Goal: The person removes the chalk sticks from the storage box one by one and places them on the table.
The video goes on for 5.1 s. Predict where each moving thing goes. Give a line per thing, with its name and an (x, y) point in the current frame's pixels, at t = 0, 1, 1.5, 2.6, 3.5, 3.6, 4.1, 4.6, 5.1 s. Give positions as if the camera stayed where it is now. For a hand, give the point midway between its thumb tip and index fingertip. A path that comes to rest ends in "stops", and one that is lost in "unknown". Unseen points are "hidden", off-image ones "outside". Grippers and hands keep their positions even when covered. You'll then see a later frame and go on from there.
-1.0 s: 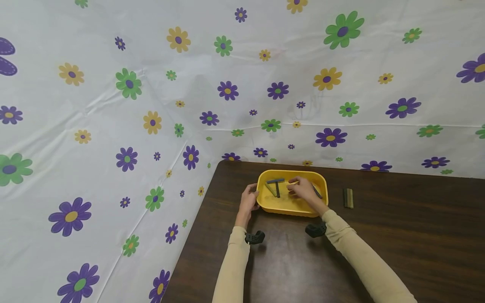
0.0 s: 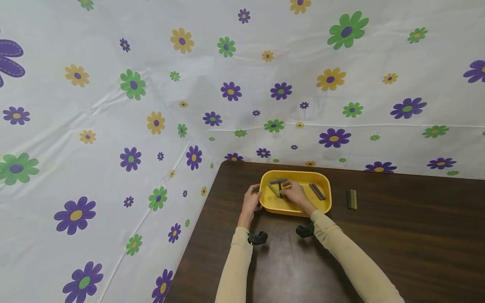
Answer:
dark green chalk stick: (280, 189) (279, 186) (281, 187) (285, 187) (298, 178) (302, 177) (323, 174) (341, 178) (358, 190)
right hand: (281, 190) (280, 189) (282, 189) (286, 183) (300, 171) (304, 170) (326, 169) (343, 172) (358, 185)

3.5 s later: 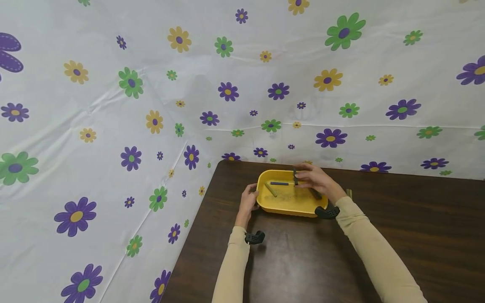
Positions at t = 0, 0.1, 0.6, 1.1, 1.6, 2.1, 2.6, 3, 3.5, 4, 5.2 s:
dark green chalk stick: (295, 178) (298, 177) (320, 173) (337, 178) (354, 190) (357, 198) stops
right hand: (297, 170) (301, 169) (322, 168) (339, 171) (354, 184) (362, 193) (360, 193) (364, 190) (362, 185) (353, 180) (321, 170)

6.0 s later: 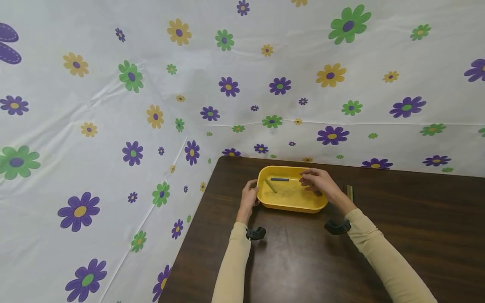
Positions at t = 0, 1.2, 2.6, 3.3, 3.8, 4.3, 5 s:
light green chalk stick: (271, 186) (271, 186) (263, 186) (261, 183) (269, 180) (283, 174) (312, 168)
right hand: (303, 175) (279, 182) (265, 182) (264, 181) (271, 177) (285, 170) (315, 163)

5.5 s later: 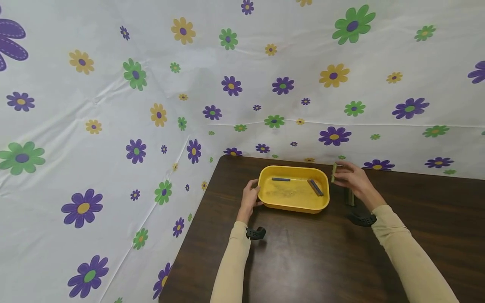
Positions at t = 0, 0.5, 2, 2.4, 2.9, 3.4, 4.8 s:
light green chalk stick: (334, 173) (351, 182) (360, 196) stops
right hand: (335, 167) (353, 178) (368, 189) (369, 188) (368, 184) (364, 182) (317, 177)

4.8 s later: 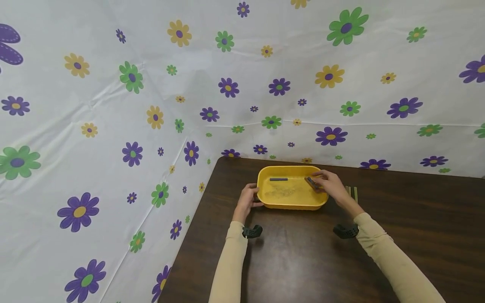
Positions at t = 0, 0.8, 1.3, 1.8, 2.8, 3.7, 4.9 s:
brown chalk stick: (311, 184) (309, 180) (308, 180) (304, 181) (293, 184) (319, 168) (366, 188)
right hand: (314, 177) (307, 180) (308, 181) (306, 181) (294, 175) (323, 164) (367, 182)

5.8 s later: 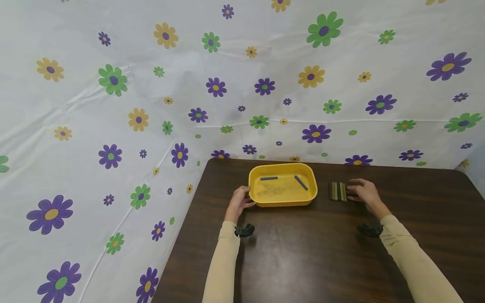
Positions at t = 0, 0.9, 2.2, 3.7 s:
right hand: (353, 184) (336, 172) (300, 173) (295, 177)

